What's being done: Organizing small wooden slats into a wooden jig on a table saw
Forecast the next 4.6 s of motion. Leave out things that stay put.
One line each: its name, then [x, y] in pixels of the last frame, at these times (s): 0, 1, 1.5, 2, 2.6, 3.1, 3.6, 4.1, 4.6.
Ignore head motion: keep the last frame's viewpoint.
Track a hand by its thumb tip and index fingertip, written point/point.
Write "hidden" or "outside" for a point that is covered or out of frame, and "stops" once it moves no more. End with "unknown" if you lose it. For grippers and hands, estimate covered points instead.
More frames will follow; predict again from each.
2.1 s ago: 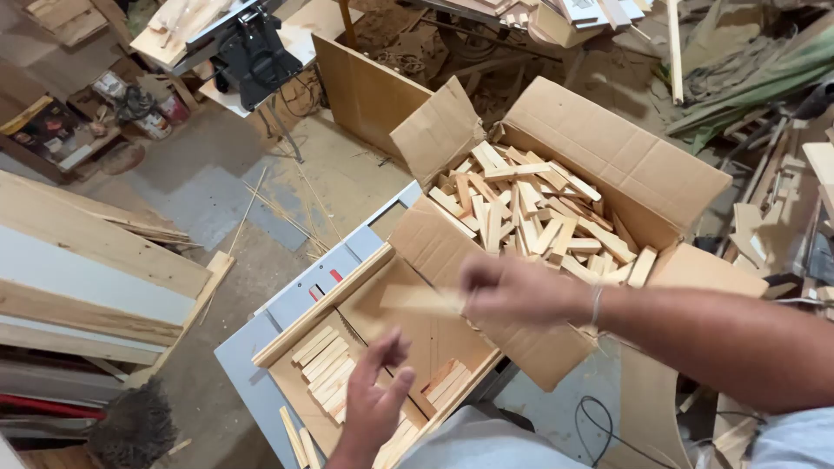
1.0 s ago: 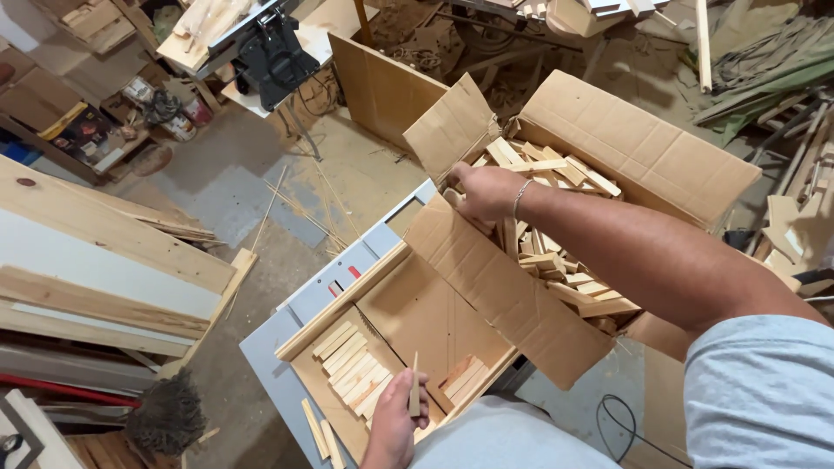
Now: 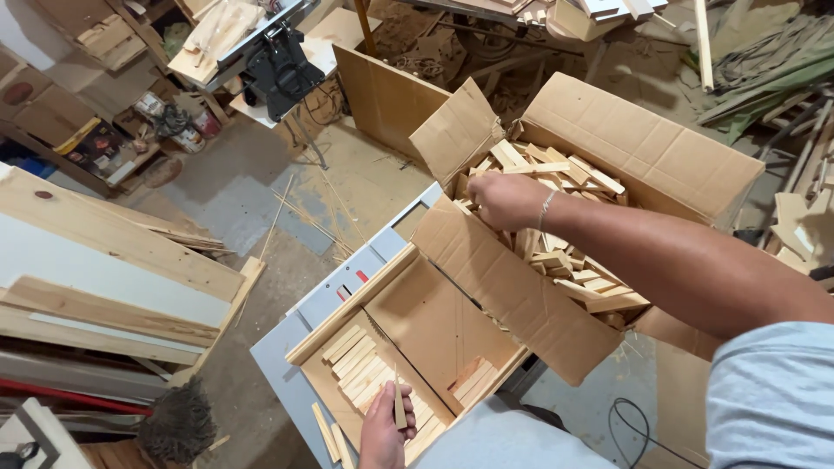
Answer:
pale tapered wooden slat: [399, 401] [403, 394] [424, 375] [450, 353] [463, 369] [451, 353] [458, 362] stops
light wooden slat with brown mark: hidden [490, 232] [518, 338] [527, 411] [516, 360] [494, 368] [500, 362] [470, 365] [450, 348]
left hand: [387, 382]/[410, 391] [390, 380]/[411, 386] [414, 377]/[416, 369] [440, 355]/[442, 351] [447, 358]/[451, 358] [438, 361]/[439, 360] [437, 363]/[439, 364] [455, 364]/[457, 349] [437, 359]/[436, 358]
right hand: [493, 205]/[474, 203] [480, 233]/[483, 228] [512, 330]/[515, 338] [511, 413]/[518, 410] [500, 365]/[504, 367] [467, 338]/[472, 334] [479, 338]/[481, 330] [456, 355]/[464, 356] [470, 339]/[465, 335]

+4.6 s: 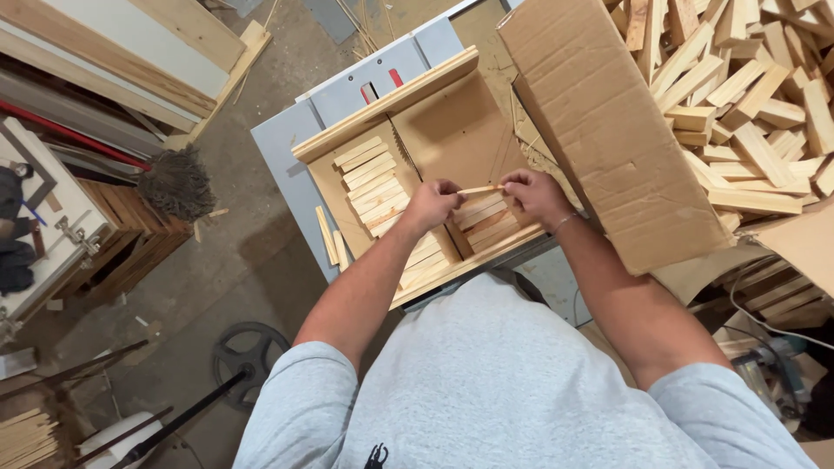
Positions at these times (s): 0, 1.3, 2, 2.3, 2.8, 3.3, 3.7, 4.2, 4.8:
light wooden slat with brown mark: [481, 190] [470, 200] [472, 206] [471, 205] [484, 198] stops
reddish wooden slat: hidden hidden hidden hidden outside outside outside [597, 147] [504, 164]
left hand: [464, 198]/[461, 196] [443, 210]/[446, 206] [443, 210]/[447, 208] [444, 210]/[445, 205] [488, 233]/[487, 200] [489, 238]/[486, 202] [492, 219]/[486, 189] [593, 201]/[588, 170] [498, 186]/[492, 171]
right hand: [506, 187]/[502, 181] [498, 196]/[484, 194] [496, 195]/[483, 188] [497, 194]/[487, 185] [528, 312]/[512, 298] [691, 50]/[679, 30] outside/[725, 4] [620, 198]/[620, 175] [516, 228]/[516, 205]

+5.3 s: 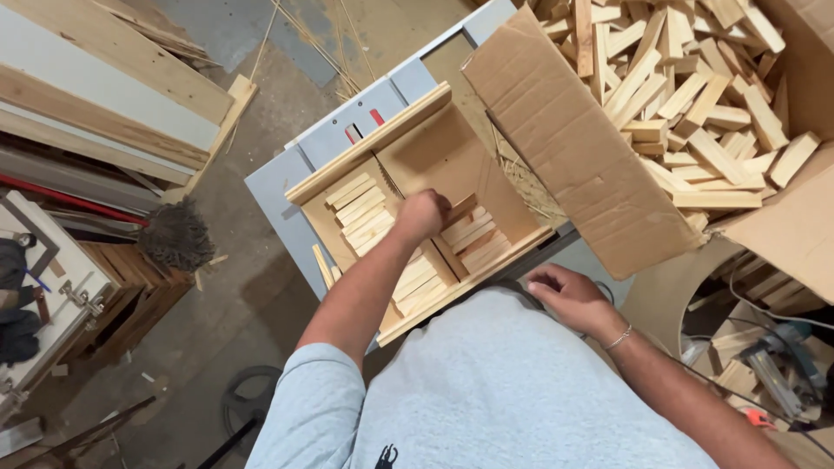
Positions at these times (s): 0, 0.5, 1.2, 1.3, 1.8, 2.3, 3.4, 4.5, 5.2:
reddish wooden slat: [457, 211] [457, 213] [457, 213] [459, 213] [454, 196] [471, 221] [488, 233] [457, 215] [458, 216]
left hand: [448, 215]/[449, 209] [448, 211]/[454, 209] [442, 229]/[448, 226] [443, 229]/[445, 227] [436, 207]/[438, 203] [452, 221]/[456, 214] [479, 246]/[477, 240] [443, 217]/[445, 215] [447, 249]/[448, 252]
right hand: [529, 285]/[526, 275] [530, 287]/[526, 279] [535, 280]/[531, 273] [534, 280]/[530, 273] [533, 279]/[528, 274] [499, 217]/[494, 201] [497, 208]/[495, 203] [524, 272]/[518, 262] [653, 127]/[649, 111]

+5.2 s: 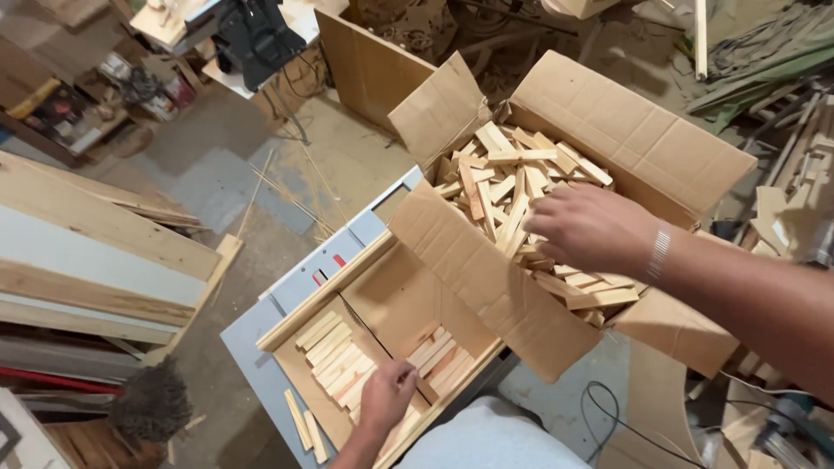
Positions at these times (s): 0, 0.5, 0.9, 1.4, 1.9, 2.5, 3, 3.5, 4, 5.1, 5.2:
reddish tapered wooden slat: [470, 188] [502, 192] [533, 197] [493, 293] [409, 327] [420, 328] stops
left hand: [414, 374]/[416, 376] [408, 377]/[410, 378] [393, 359]/[399, 369] [467, 342]/[443, 300] [392, 330]/[397, 322] [405, 332]/[413, 325] [408, 336]/[415, 331] [407, 334]/[406, 325] [404, 375]/[407, 376] [391, 368]/[396, 366] [392, 367]/[397, 366]
right hand: [538, 250]/[532, 238] [482, 185]/[475, 187] [529, 208]/[537, 204] [518, 295]/[496, 284] [511, 386]/[482, 388] [500, 396]/[485, 395] [502, 398]/[490, 396] [566, 317]/[556, 304] [467, 160]/[467, 147] [572, 121]/[566, 108] [558, 115]/[559, 96]

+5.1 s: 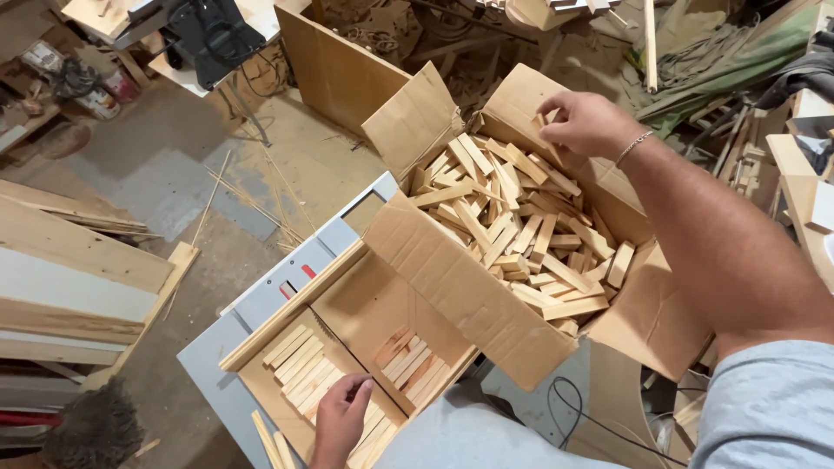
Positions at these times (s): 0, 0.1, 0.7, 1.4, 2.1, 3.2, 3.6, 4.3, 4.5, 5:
pale wooden slat: [545, 120] [541, 118] [467, 125] [516, 153] [445, 345] [377, 329] [392, 335] stops
pale yellow wooden slat: hidden hidden hidden hidden hidden [501, 426] [475, 441] [451, 418] [441, 404] [412, 371]
left hand: [369, 384]/[373, 381] [369, 383]/[374, 381] [397, 374]/[400, 370] [409, 346]/[413, 349] [448, 350]/[439, 333] [365, 341]/[363, 343] [368, 342]/[374, 343] [389, 351]/[387, 345] [437, 402]/[439, 394] [399, 380]/[403, 372]
right hand: [545, 135]/[538, 121] [531, 129]/[531, 109] [465, 129]/[472, 139] [508, 134]/[502, 144] [447, 212]/[450, 186] [530, 425]/[514, 415] [494, 450]/[489, 435] [466, 424]/[455, 411] [453, 416]/[444, 404] [462, 382]/[463, 354]

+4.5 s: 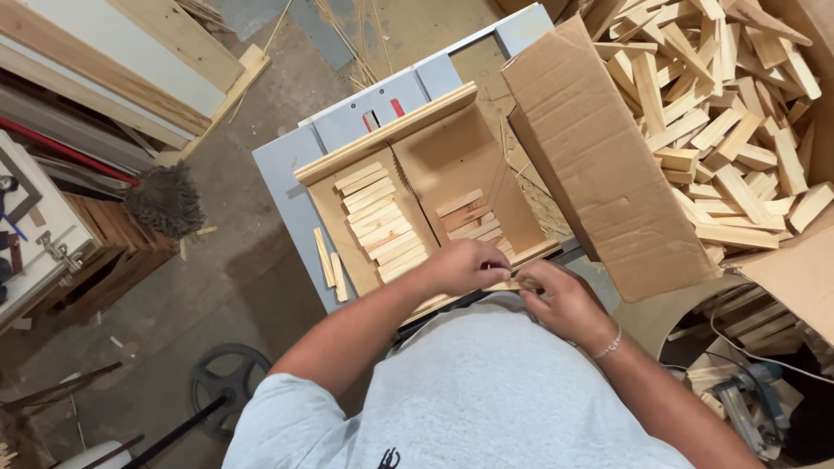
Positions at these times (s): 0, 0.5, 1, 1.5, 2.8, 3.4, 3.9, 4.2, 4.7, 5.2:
pale yellow wooden slat: [511, 279] [490, 239] [460, 188] [483, 239] [459, 187] stops
left hand: [509, 275]/[510, 269] [474, 242]/[479, 237] [451, 184]/[451, 182] [472, 230]/[477, 230] [442, 198]/[446, 195] [446, 193]/[456, 188] [434, 178]/[444, 174] [431, 193]/[434, 191] [432, 197]/[437, 195] [447, 202]/[448, 197]
right hand: [519, 293]/[514, 280] [534, 267]/[545, 241] [532, 292]/[530, 277] [514, 241]/[508, 221] [543, 270]/[539, 260] [543, 274]/[537, 267] [547, 288]/[539, 277] [546, 287]/[536, 274] [539, 288]/[528, 278] [555, 319]/[527, 298]

